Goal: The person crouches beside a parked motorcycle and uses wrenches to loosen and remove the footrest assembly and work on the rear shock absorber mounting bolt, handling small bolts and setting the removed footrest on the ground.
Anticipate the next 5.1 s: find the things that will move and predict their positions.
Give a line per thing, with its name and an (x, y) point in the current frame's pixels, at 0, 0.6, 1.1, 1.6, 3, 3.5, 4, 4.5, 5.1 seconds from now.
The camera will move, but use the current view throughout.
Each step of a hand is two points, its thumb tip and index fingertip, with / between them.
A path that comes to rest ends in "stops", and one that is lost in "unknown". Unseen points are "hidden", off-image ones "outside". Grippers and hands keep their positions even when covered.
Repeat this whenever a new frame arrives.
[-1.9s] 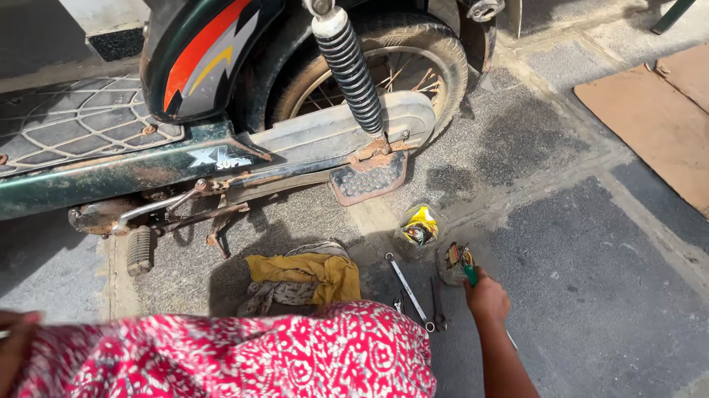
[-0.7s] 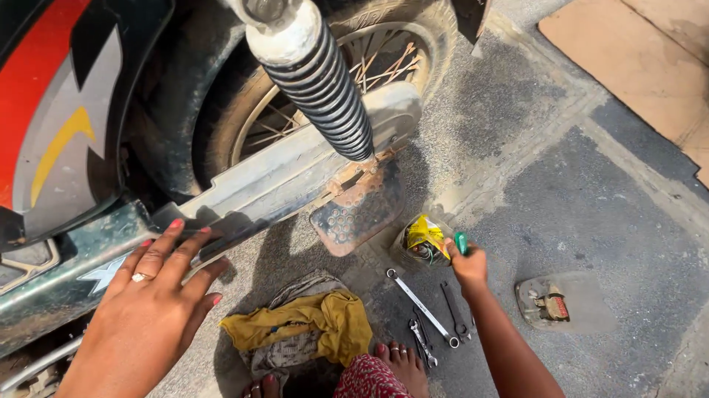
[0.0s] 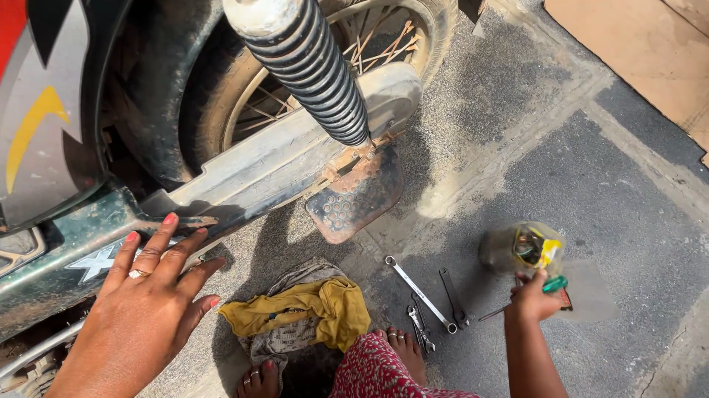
green-handled screwdriver: (547, 289) (442, 314) (497, 293) (414, 259) (457, 287) stops
clear plastic jar with yellow packet: (524, 250) (542, 268) stops
long silver ring wrench: (421, 294) (426, 287) (506, 310) (503, 302) (477, 274) (495, 309) (498, 271) (448, 223) (437, 180)
left hand: (211, 302)/(215, 261) (212, 304)/(216, 261) (245, 288)/(242, 250) (317, 207)/(321, 212) (306, 198)/(316, 217) (177, 376)/(226, 355) outside (256, 315)/(235, 310) (308, 225)/(313, 235)
right hand: (533, 271)/(533, 274) (431, 313)/(450, 306) (483, 283)/(503, 287) (427, 276)/(409, 257) (486, 290)/(491, 281) (490, 290)/(492, 293) (492, 266)/(502, 277) (438, 231)/(451, 224) (432, 184)/(433, 174)

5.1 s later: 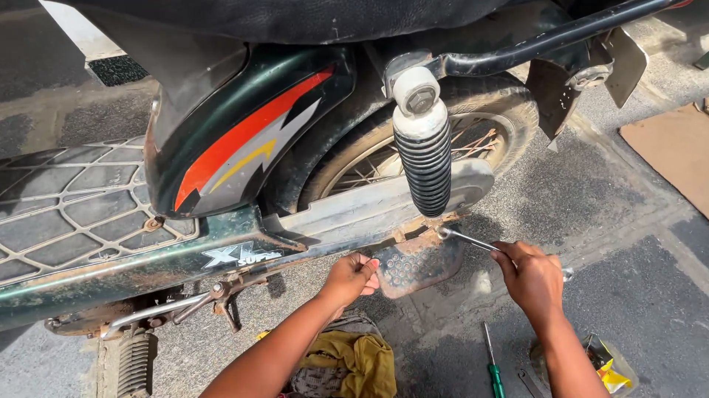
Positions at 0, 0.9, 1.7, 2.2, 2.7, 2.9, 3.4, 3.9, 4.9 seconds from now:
long silver ring wrench: (498, 251) (498, 232) (492, 231) (493, 217) (473, 224) (463, 228) (403, 265) (400, 264) (499, 246)
left hand: (376, 261)/(376, 270) (378, 261)/(381, 278) (378, 261)/(379, 272) (381, 263)/(380, 269) (380, 262)/(379, 271) (379, 264)/(379, 271) (349, 250)/(358, 263) (358, 241)/(371, 269) (431, 313)/(428, 305)
right hand: (494, 254)/(496, 245) (492, 233)/(494, 229) (490, 232)/(500, 231) (495, 219)/(513, 208) (469, 252)/(459, 237) (462, 243)/(463, 229) (372, 297)/(372, 292) (368, 297)/(362, 280) (491, 270)/(480, 262)

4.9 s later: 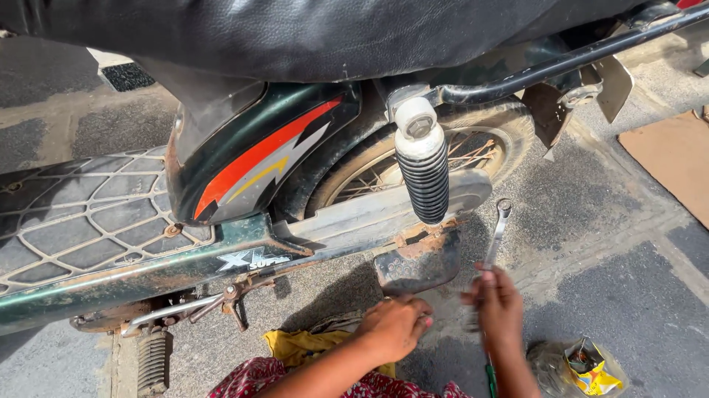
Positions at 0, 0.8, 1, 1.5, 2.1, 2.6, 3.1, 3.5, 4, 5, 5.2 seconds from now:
long silver ring wrench: (492, 254) (496, 230) (496, 223) (478, 198) (392, 268) (397, 263) (494, 271) (514, 271) (507, 235) (402, 253) (396, 261)
left hand: (426, 316)/(424, 308) (383, 290)/(378, 289) (384, 290)/(377, 289) (387, 269)/(387, 270) (360, 263)/(362, 276) (371, 271)/(361, 270) (435, 313)/(437, 296) (399, 302)/(400, 287) (395, 299)/(399, 286) (355, 223)/(394, 248) (370, 254)/(374, 269)
right hand: (484, 276)/(474, 269) (508, 234)/(501, 229) (501, 223)/(517, 217) (475, 197)/(487, 182) (363, 310)/(355, 298) (403, 292)/(401, 285) (469, 293)/(458, 290) (541, 278)/(525, 268) (526, 237)/(518, 230) (379, 274)/(364, 259) (389, 293)/(364, 276)

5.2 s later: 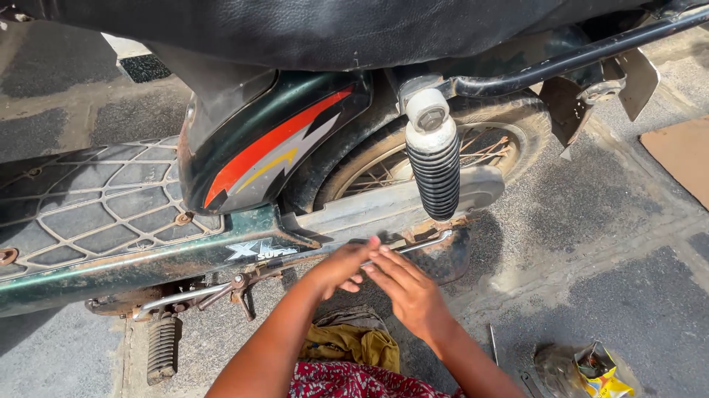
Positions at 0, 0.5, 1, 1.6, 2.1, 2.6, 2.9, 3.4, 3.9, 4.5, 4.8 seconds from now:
long silver ring wrench: (399, 252) (392, 254) (436, 286) (527, 251) (504, 217) (506, 209) (461, 229) (394, 260) (409, 259) (526, 271) (513, 232)
left hand: (373, 245)/(377, 260) (382, 262)/(375, 263) (412, 296)/(415, 293) (419, 257)/(414, 259) (415, 240)/(414, 241) (414, 240)/(415, 237) (389, 212)/(409, 231) (377, 256)/(378, 279) (395, 273)/(387, 275) (434, 293)/(434, 291) (423, 280)/(422, 275)
right hand: (391, 283)/(366, 266) (439, 291)/(429, 284) (430, 300)/(420, 291) (539, 258)/(529, 248) (526, 222)/(509, 215) (506, 212)/(529, 201) (445, 225)/(433, 219) (388, 287)/(377, 274) (457, 294)/(452, 284) (544, 280)/(532, 269) (540, 239)/(519, 230)

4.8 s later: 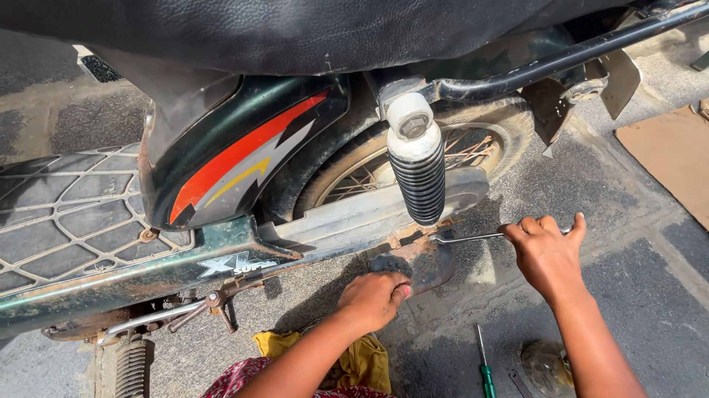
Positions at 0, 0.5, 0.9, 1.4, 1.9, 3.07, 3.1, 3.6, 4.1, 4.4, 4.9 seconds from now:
long silver ring wrench: (500, 234) (492, 207) (441, 234) (387, 262) (438, 275) (481, 206) (479, 206) (383, 262) (393, 261) (473, 274) (511, 230)
left hand: (408, 289)/(407, 283) (406, 281)/(406, 277) (361, 219)/(394, 236) (377, 270)/(366, 269) (415, 292)/(415, 286) (411, 283)/(412, 276) (410, 280)/(411, 273) (373, 250)/(375, 264) (381, 272)/(376, 268) (438, 334)/(440, 309) (419, 308)/(421, 293)
right hand: (527, 242)/(506, 232) (499, 206)/(512, 192) (410, 258)/(401, 249) (370, 308)/(366, 300) (431, 299)/(425, 288) (492, 207)/(499, 190) (496, 206)/(495, 192) (359, 321)/(340, 305) (430, 286)/(426, 275) (457, 285)/(449, 278) (512, 234)/(497, 232)

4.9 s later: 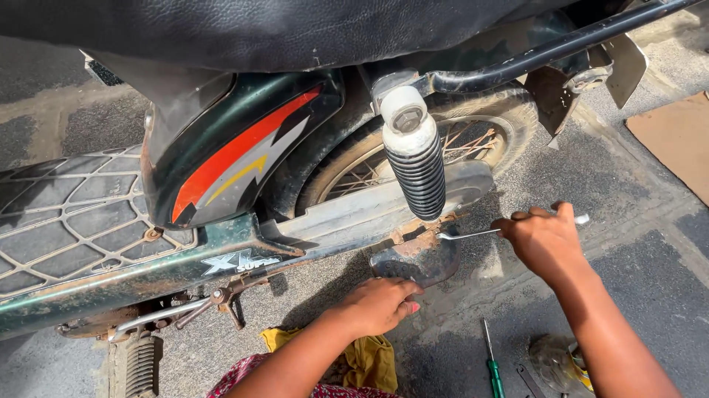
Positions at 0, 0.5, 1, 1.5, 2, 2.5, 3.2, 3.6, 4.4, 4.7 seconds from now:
long silver ring wrench: (510, 229) (501, 222) (495, 205) (388, 263) (393, 259) (478, 258) (486, 210) (468, 232) (434, 274) (431, 262)
left hand: (417, 308)/(419, 293) (413, 306)/(416, 294) (404, 301)/(411, 287) (370, 248)/(379, 265) (383, 273)/(379, 267) (446, 342)/(448, 315) (425, 323)/(427, 306) (378, 237)/(398, 247) (415, 288)/(408, 282) (410, 280)/(407, 277)
right hand: (510, 233)/(496, 230) (513, 222)/(496, 225) (504, 204)/(521, 192) (361, 325)/(342, 306) (422, 294)/(423, 284) (489, 276)/(485, 274) (509, 208)/(498, 203) (429, 242)/(417, 222) (457, 278)/(452, 271) (440, 237)/(444, 237)

